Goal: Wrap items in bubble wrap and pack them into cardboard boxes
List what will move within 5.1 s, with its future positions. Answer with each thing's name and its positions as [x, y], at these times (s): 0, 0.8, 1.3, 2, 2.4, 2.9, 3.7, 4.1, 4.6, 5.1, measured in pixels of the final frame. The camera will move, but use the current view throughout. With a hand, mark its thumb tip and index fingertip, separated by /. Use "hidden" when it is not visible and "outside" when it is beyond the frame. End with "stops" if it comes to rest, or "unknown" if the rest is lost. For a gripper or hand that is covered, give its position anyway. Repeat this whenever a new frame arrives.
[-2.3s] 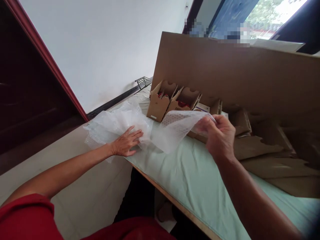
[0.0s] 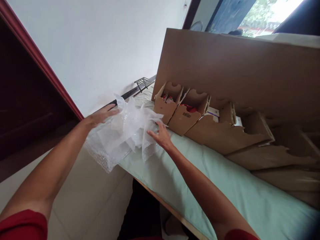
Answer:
bundle of bubble wrap sheets: [122, 132] [124, 137] [125, 140] [122, 134] [125, 129] stops
small-bubble wrap sheet: [138, 123] [139, 132] [138, 135] [136, 126] hidden hidden hidden hidden hidden hidden
large-bubble wrap strip: hidden hidden hidden hidden [145, 100] [144, 79] hidden hidden hidden hidden
left hand: [118, 110]/[116, 106] [127, 116]/[125, 105] unknown
right hand: [148, 131]/[154, 122] [148, 145]/[157, 129] [134, 153]/[136, 135] [153, 149]/[151, 140] [143, 101]/[141, 102] [143, 84]/[143, 84] [167, 177]/[160, 174] [226, 239]/[215, 225] outside outside

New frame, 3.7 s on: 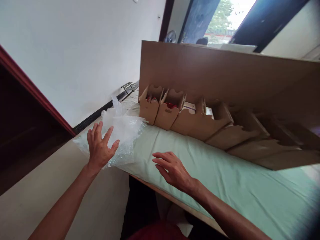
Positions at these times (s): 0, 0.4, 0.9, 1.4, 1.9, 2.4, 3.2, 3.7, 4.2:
cardboard box holding a Super Meal carton: hidden [309, 156] [309, 156] [309, 156] [309, 158] outside outside [289, 195] [274, 164]
left hand: [118, 140]/[115, 128] [127, 141]/[124, 132] [144, 154]/[144, 142] [208, 208]/[215, 200] [204, 206]/[210, 199] [213, 202]/[214, 191] outside/[299, 195] [255, 178]/[249, 171] [225, 155]/[225, 147]
right hand: [157, 164]/[151, 163] [208, 204]/[199, 196] [250, 226]/[241, 217] outside outside outside outside [241, 221]/[253, 204] [220, 179]/[228, 168]

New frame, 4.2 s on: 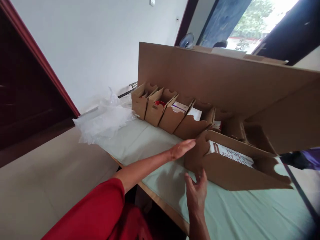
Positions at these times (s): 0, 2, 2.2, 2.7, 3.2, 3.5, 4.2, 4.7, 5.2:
large-bubble wrap strip: hidden [148, 84] [177, 143] [188, 173] [179, 187] [181, 186] [181, 183] [177, 181] [176, 181]
left hand: [192, 149]/[196, 143] [135, 91]/[149, 77] [151, 123]/[161, 115] [142, 148]/[143, 145] [142, 160]/[142, 150] [164, 177]/[168, 166] [152, 173]/[157, 166] [181, 205]/[184, 193] [107, 130]/[108, 123]
right hand: [186, 171]/[200, 166] [164, 165]/[177, 149] [176, 170]/[177, 145] [209, 195]/[206, 196] [225, 221]/[230, 224] [177, 186]/[180, 175] [214, 211]/[222, 211] [217, 206]/[219, 205] [224, 215]/[229, 209]

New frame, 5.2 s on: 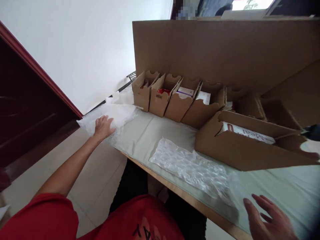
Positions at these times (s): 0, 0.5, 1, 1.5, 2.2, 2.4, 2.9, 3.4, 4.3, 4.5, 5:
large-bubble wrap strip: [193, 170] [193, 170] [193, 170] [205, 177] [195, 165] [197, 165] [198, 169] [209, 172] [221, 176] [224, 135] [287, 88]
left hand: [113, 128]/[113, 121] [108, 116]/[109, 117] [149, 150]/[150, 148] [198, 188]/[201, 181] [174, 173]/[179, 174] [183, 171]/[190, 169] [185, 175]/[190, 172] [191, 175]/[195, 181] [197, 173]/[191, 167] [191, 139]/[185, 133] [256, 102]/[248, 95]
right hand: [246, 198]/[250, 191] [244, 204]/[246, 201] [225, 183]/[230, 185] [242, 193]/[239, 198] [191, 161]/[190, 164] [191, 162]/[189, 161] [208, 184]/[204, 183] [194, 173]/[199, 165] [240, 189]/[234, 181] [275, 159]/[275, 146] [266, 160]/[260, 148]

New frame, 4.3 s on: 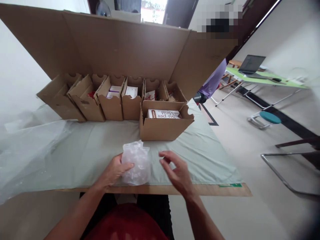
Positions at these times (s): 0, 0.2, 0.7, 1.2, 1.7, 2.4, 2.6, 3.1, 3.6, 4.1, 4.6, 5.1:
large-bubble wrap strip: [135, 163] [121, 127] [150, 74] [164, 85] [171, 97] [170, 105] [171, 107] [174, 110] [174, 111] hidden hidden hidden
cardboard box holding a Super Meal carton: [165, 121] [165, 121] [165, 121] [165, 121] [165, 121] [165, 121] [165, 121] [165, 121] [165, 121] [165, 121] [163, 135] [158, 135]
left hand: [135, 163]/[134, 158] [117, 136]/[115, 131] [148, 88]/[144, 83] [157, 114]/[159, 114] [157, 120]/[159, 121] [157, 121]/[155, 125] [156, 121]/[157, 125] [158, 124]/[159, 125] [161, 123]/[159, 127] [143, 109]/[143, 111] [142, 149]/[139, 134] [143, 143]/[138, 130]
right hand: [161, 159]/[158, 154] [171, 127]/[169, 118] [172, 128]/[165, 122] [176, 130]/[172, 125] [172, 120]/[168, 120] [171, 122]/[168, 122] [175, 120]/[171, 122] [178, 122]/[175, 125] [178, 121]/[175, 125] [172, 132]/[167, 120] [182, 146]/[175, 139] [186, 136]/[175, 131]

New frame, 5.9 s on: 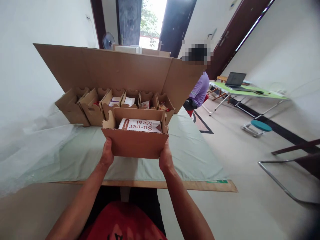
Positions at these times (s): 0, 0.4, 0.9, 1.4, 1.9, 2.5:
cardboard box holding a Super Meal carton: [137, 133] [136, 131] [137, 136] [171, 147] [174, 149] [190, 122]
left hand: [109, 139]/[117, 132] [98, 137]/[108, 129] [106, 142]/[116, 136] [151, 135]/[155, 133] [170, 167]/[160, 152] [186, 130]/[180, 125]
right hand: [170, 136]/[162, 129] [163, 132]/[153, 127] [168, 141]/[160, 133] [191, 165]/[191, 156] [198, 159]/[185, 152] [198, 131]/[194, 131]

